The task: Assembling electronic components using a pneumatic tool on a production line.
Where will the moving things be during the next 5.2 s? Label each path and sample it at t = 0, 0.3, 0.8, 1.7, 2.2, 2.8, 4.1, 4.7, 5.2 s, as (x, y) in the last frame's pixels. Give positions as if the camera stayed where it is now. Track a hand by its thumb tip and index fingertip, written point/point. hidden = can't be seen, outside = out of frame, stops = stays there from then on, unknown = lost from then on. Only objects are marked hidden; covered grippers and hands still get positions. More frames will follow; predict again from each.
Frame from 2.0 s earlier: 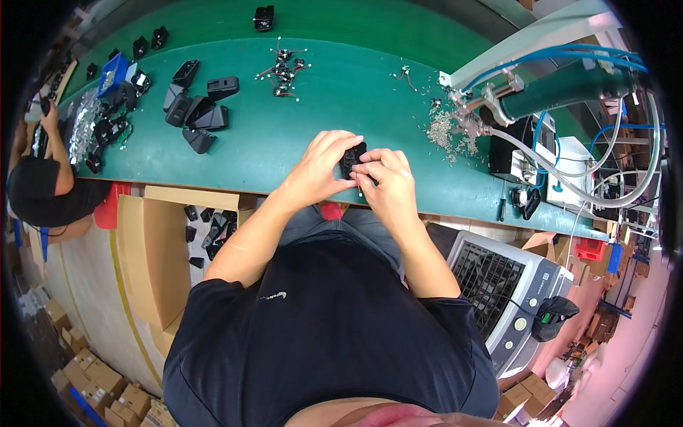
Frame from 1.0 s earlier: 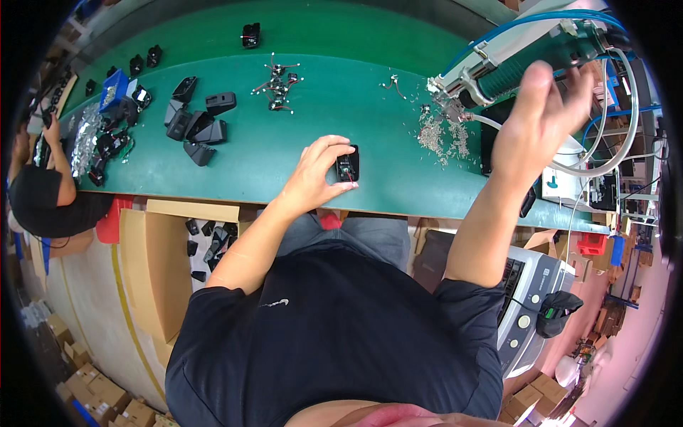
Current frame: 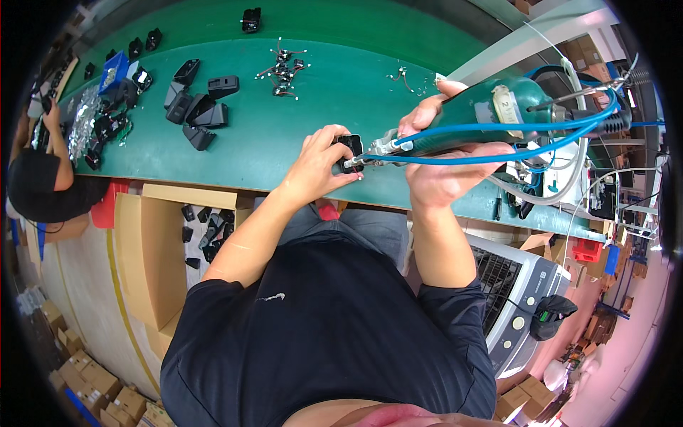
green pneumatic screwdriver: (475, 115) (472, 115) (471, 118) (458, 105) (465, 88) (539, 111) (523, 51) stops
black plastic housing: (350, 153) (349, 151) (349, 151) (349, 156) (348, 157) (284, 25) (267, 18) stops
black plastic housing: (223, 85) (223, 85) (223, 85) (223, 85) (223, 85) hidden (323, 158) (321, 164) (341, 163)
small wired circuit board: hidden hidden hidden hidden hidden hidden (376, 154) (387, 171) (374, 170)
left hand: (356, 177)/(347, 157) (356, 176)/(347, 158) (357, 177)/(348, 159) (356, 182)/(354, 129) (356, 184)/(353, 133) (288, 40)/(287, 10) (306, 144)/(328, 133) (335, 191)/(327, 138) (352, 187)/(344, 139)
right hand: (515, 163)/(444, 78) (518, 165)/(433, 80) (513, 168)/(432, 87) (506, 156)/(419, 74) (521, 140)/(430, 60) (506, 107)/(538, 100) (377, 159)/(379, 150) (379, 168)/(390, 168) (376, 172)/(378, 166)

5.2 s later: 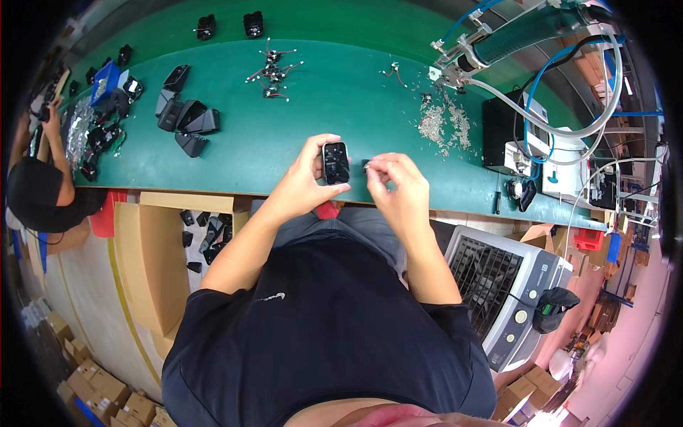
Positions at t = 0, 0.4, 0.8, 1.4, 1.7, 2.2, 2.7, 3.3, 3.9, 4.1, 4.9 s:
green pneumatic screwdriver: (512, 37) (512, 37) (512, 37) (512, 37) (512, 37) (512, 37) (547, 84) (481, 103) (466, 108) (463, 108) (457, 89)
black plastic housing: (335, 163) (342, 160) (324, 152) (334, 161) (336, 161) (346, 157) (347, 149) (345, 148) stops
small wired circuit board: (369, 169) (364, 164) (343, 174) (340, 165) (339, 166) (345, 162) (344, 154) hidden hidden hidden hidden
left hand: (348, 187)/(338, 139) (338, 179)/(349, 140) (306, 128)/(327, 124) (336, 184)/(334, 126) (340, 184)/(339, 121) (344, 171)/(351, 132) (350, 174)/(347, 131) (356, 174)/(345, 152) (354, 173)/(344, 153) (352, 173)/(347, 149) (354, 175)/(347, 126)
right hand: (372, 170)/(374, 165) (366, 169)/(368, 161) (350, 179)/(351, 171) (345, 173)/(348, 167) (343, 174)/(346, 169) (350, 167)/(351, 157) (603, 93)/(566, 51) (544, 164)/(445, 62) (523, 159)/(421, 72) (518, 160)/(418, 76) (521, 141)/(408, 55)

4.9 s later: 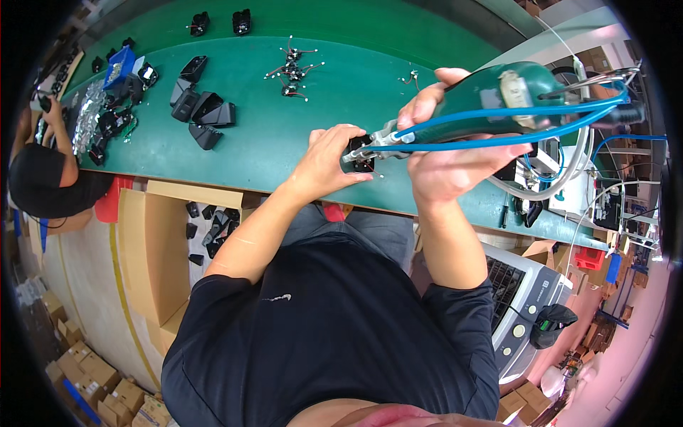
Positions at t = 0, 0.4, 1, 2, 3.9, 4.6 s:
green pneumatic screwdriver: (480, 105) (476, 110) (464, 98) (549, 70) stops
black plastic housing: (360, 154) (358, 153) (353, 153) (252, 17) stops
black plastic housing: (194, 68) (194, 68) (194, 68) (203, 63) (355, 151) (358, 156)
small wired circuit board: hidden hidden (287, 90) (287, 90) (360, 160) (357, 159)
left hand: (366, 180)/(363, 131) (366, 180)/(363, 131) (367, 178)/(363, 128) (224, 64)/(200, 61) (353, 170)/(357, 127) (357, 173)/(366, 130)
right hand: (537, 160)/(433, 66) (531, 164)/(435, 72) (520, 141)/(423, 69) (372, 102)/(381, 80) (363, 168)/(366, 162) (360, 166)/(361, 158)

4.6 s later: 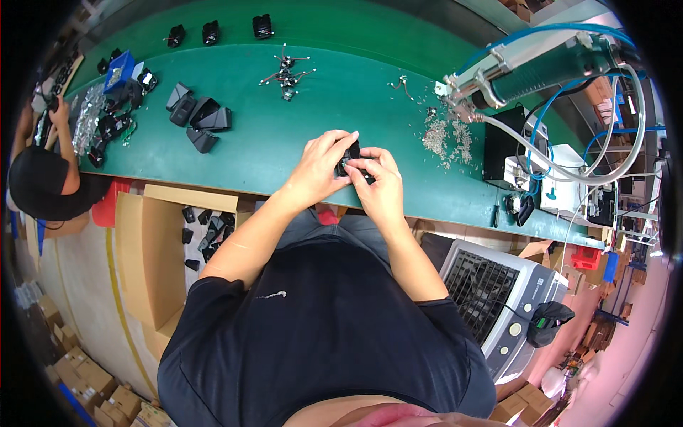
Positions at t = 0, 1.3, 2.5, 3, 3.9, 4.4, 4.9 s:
green pneumatic screwdriver: (534, 75) (477, 94) (509, 101) (459, 104) (540, 101) (538, 111) (535, 68)
black plastic housing: (348, 158) (349, 153) (348, 154) (349, 156) (340, 82) (275, 23) (275, 23)
left hand: (349, 177)/(357, 134) (360, 178)/(351, 154) (361, 179)/(353, 142) (362, 182)/(354, 136) (347, 105)/(344, 60) (273, 30)/(269, 13) (222, 112)/(212, 93)
right hand: (352, 170)/(352, 162) (538, 140)/(452, 56) (562, 171)/(466, 57) (503, 151)/(416, 74) (574, 98)/(571, 72) (523, 109)/(567, 114) (310, 95)/(308, 85)

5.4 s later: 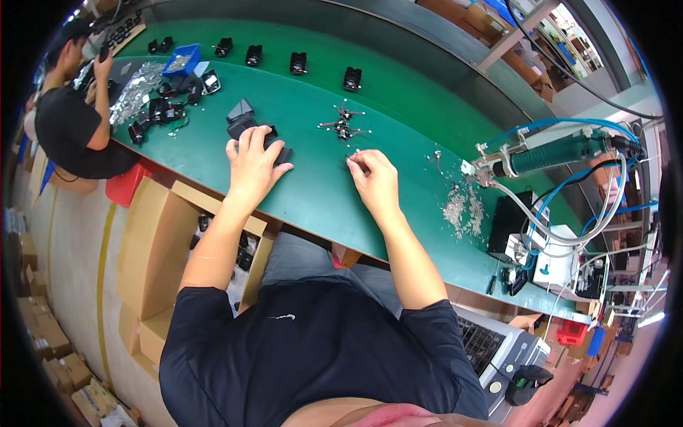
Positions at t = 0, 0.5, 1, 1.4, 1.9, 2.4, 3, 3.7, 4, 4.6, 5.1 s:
green pneumatic screwdriver: (546, 156) (546, 156) (546, 156) (546, 156) (546, 156) (546, 156) (546, 156) (536, 174) (496, 190) (489, 196) (481, 195)
black plastic housing: (280, 156) (375, 211) (377, 208) (366, 193) (381, 204) stops
small wired circuit board: (351, 159) (388, 228) (383, 225) (379, 216) (384, 213) (382, 213) (380, 210) (380, 209) hidden hidden hidden
left hand: (287, 169)/(280, 146) (356, 221)/(371, 207) (357, 218)/(368, 176) (358, 215)/(374, 165) (373, 222)/(388, 184) (370, 227)/(388, 188) (369, 226)/(390, 189) (377, 228)/(385, 186) (374, 229)/(380, 200) (378, 231)/(372, 210) (377, 231)/(372, 210)
right hand: (352, 163)/(354, 161) (389, 232)/(390, 229) (383, 230)/(385, 228) (379, 219)/(383, 218) (380, 217)/(385, 215) (380, 218)/(383, 216) (378, 218)/(382, 210) (580, 185)/(548, 143) (533, 232)/(479, 156) (516, 237)/(471, 162) (511, 233)/(458, 166)

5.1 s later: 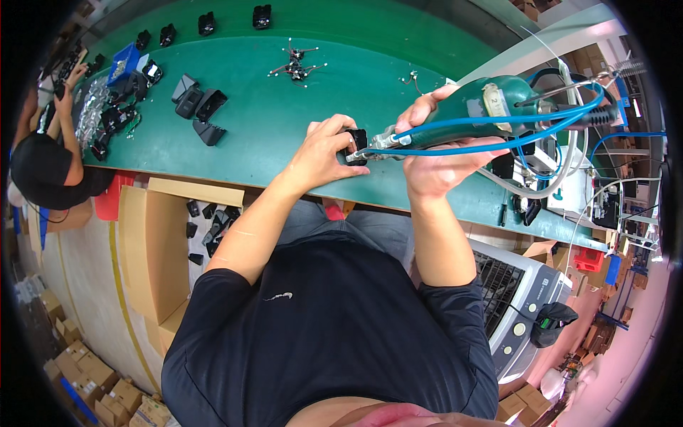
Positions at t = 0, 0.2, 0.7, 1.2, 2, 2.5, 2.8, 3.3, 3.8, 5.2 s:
green pneumatic screwdriver: (470, 113) (487, 103) (467, 95) (454, 101) (530, 107) (550, 65) stops
black plastic housing: (355, 146) (355, 145) (355, 149) (353, 148) (312, 19) (299, 19) stops
black plastic housing: (209, 132) (209, 132) (209, 132) (209, 132) (213, 134) (215, 135) (218, 134) (254, 157) (338, 154) (354, 142)
small wired circuit board: hidden hidden hidden hidden hidden (296, 75) (304, 77) (361, 130) (383, 161) (389, 178)
left hand: (362, 174)/(350, 152) (362, 173)/(350, 150) (362, 176)/(354, 128) (362, 176)/(354, 130) (323, 26)/(312, 2) (237, 126)/(204, 107) (245, 128)/(216, 108) (278, 170)/(256, 133) (341, 177)/(350, 132) (352, 167)/(365, 120)
right hand: (516, 158)/(434, 82) (546, 161)/(456, 68) (521, 142)/(427, 64) (508, 146)/(415, 74) (533, 107)/(539, 93) (320, 92)/(323, 78) (308, 84)/(308, 71) (351, 129)/(361, 121) (382, 161)/(390, 160) (395, 180)/(392, 168)

